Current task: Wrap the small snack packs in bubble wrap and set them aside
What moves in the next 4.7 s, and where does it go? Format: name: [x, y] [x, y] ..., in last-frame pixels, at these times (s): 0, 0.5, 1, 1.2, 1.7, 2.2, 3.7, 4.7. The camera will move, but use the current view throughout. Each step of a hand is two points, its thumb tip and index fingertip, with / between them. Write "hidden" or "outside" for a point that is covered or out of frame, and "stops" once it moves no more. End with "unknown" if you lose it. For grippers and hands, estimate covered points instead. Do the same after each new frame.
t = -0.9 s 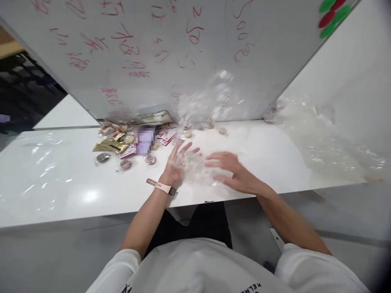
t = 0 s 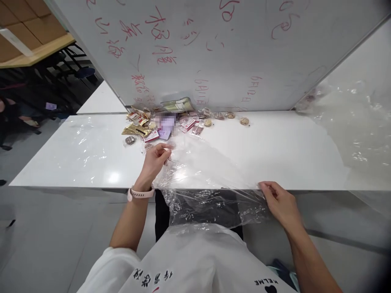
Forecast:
clear plastic wrap sheet: [208, 183] [208, 175] [227, 164] [227, 164] [227, 164] [227, 164] [225, 133] [222, 155]
round tan snack pack: [244, 122] [244, 122] [244, 122] [246, 121] [248, 117] [209, 159] [240, 121] [230, 160]
left hand: [172, 151]/[172, 150] [212, 181]/[211, 159] [205, 165]/[202, 150] [205, 165]/[202, 150] [205, 165]/[202, 150] [195, 149]/[196, 141] [215, 121]/[214, 121] [197, 176]/[200, 166]
right hand: [263, 186]/[262, 186] [216, 146]/[214, 138] [248, 122]/[250, 113] [231, 120]/[233, 110] [250, 119]/[250, 120] [214, 155]/[214, 158] [235, 124]/[238, 125] [243, 176]/[241, 165]

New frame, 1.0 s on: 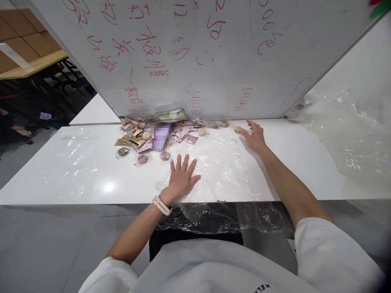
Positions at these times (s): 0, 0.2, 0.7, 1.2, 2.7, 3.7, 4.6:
clear plastic wrap sheet: [223, 181] [223, 181] [223, 181] [223, 181] [219, 143] [217, 165] [215, 158]
round tan snack pack: [238, 130] [239, 129] [242, 126] [203, 171] [234, 130] [224, 171] [224, 171]
left hand: [200, 175]/[197, 160] [199, 176]/[197, 160] [200, 176]/[197, 160] [189, 159]/[191, 151] [209, 130]/[208, 130] [192, 188]/[194, 177] [184, 161]/[186, 163]
right hand: [241, 131]/[243, 122] [225, 128]/[227, 119] [244, 127]/[244, 128] [208, 166]/[209, 168] [229, 132]/[232, 134] [239, 187]/[236, 175] [239, 162]/[241, 165]

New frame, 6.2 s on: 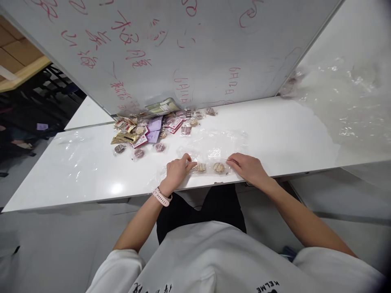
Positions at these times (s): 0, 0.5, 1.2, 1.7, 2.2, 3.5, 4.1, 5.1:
clear plastic wrap sheet: [209, 157] [209, 162] [207, 159] [211, 159] [210, 159] [229, 155] [214, 156] [216, 154]
round tan snack pack: [219, 168] [219, 169] [207, 169] [200, 169] hidden hidden hidden hidden
left hand: [196, 163]/[190, 162] [213, 177]/[212, 162] [223, 186]/[226, 166] [170, 175]/[173, 169] [193, 178]/[195, 169] [220, 166]/[220, 152] [218, 173]/[221, 161] [210, 165]/[213, 160]
right hand: [229, 161]/[229, 164] [255, 164]/[253, 159] [251, 163]/[250, 153] [209, 175]/[203, 165] [211, 174]/[203, 167] [222, 174]/[213, 168] [213, 174]/[205, 158] [225, 163]/[215, 157]

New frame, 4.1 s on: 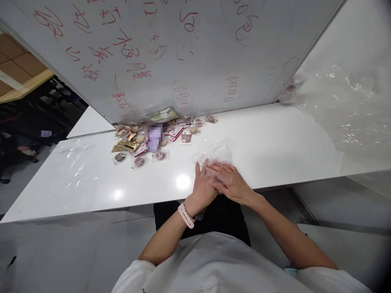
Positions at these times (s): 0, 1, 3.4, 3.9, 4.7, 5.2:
clear plastic wrap sheet: hidden hidden hidden [365, 112] [201, 176] [207, 192]
left hand: [219, 183]/[222, 170] [211, 175]/[214, 170] [198, 143]/[200, 142] [197, 144]/[200, 143] [193, 154]/[199, 148] [202, 176]/[196, 154]
right hand: [214, 184]/[206, 168] [225, 173]/[216, 167] unknown

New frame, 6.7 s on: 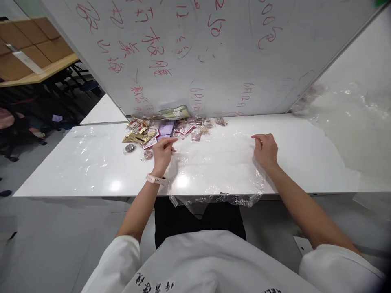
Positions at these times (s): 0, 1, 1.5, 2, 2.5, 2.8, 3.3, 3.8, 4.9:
clear plastic wrap sheet: [215, 165] [228, 159] [228, 159] [228, 159] [228, 159] [228, 159] [228, 159] [228, 159] [226, 152]
round reddish snack pack: hidden [177, 159] [170, 155] [163, 152] [237, 179] [238, 182] [240, 179] [233, 175] [229, 174]
round reddish snack pack: [148, 155] [148, 155] [170, 160] [196, 167] [229, 175] [229, 174] [225, 177] [212, 178] [211, 174]
left hand: [175, 142]/[179, 141] [174, 163]/[174, 156] [153, 158]/[153, 152] [170, 155]/[165, 151] [230, 188]/[229, 164] [217, 198]/[217, 171] [222, 179]/[228, 175] [213, 186]/[217, 176] [185, 170]/[185, 168]
right hand: [257, 140]/[250, 138] [227, 163]/[223, 154] [226, 162]/[223, 153] [217, 153]/[215, 144] [259, 157]/[254, 148] [238, 188]/[234, 173] [243, 175]/[239, 172] [230, 177]/[226, 170] [257, 171]/[257, 170]

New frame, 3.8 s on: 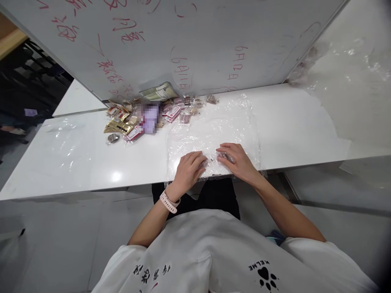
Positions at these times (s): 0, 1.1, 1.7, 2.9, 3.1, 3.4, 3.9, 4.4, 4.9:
clear plastic wrap sheet: [213, 138] [213, 133] [212, 134] [213, 131] [213, 134] [216, 139] [218, 138] [216, 139] [222, 142]
round reddish snack pack: [225, 157] [221, 156] [221, 155] [222, 146] [222, 148] stops
round reddish snack pack: [203, 162] [202, 159] [201, 157] [202, 145] stops
left hand: [205, 170]/[207, 160] [174, 157]/[175, 155] [201, 171]/[206, 156] [196, 146]/[198, 145] [193, 145]/[189, 150] [190, 145]/[187, 146] [182, 140]/[178, 135] [207, 159]/[208, 145] [220, 166]/[222, 148]
right hand: [221, 159]/[217, 153] [248, 150]/[249, 150] [227, 166]/[217, 156] [233, 148]/[225, 144] [234, 147]/[230, 149] [230, 147]/[231, 147] [219, 160]/[209, 152] [217, 162]/[209, 152] [273, 139]/[272, 131]

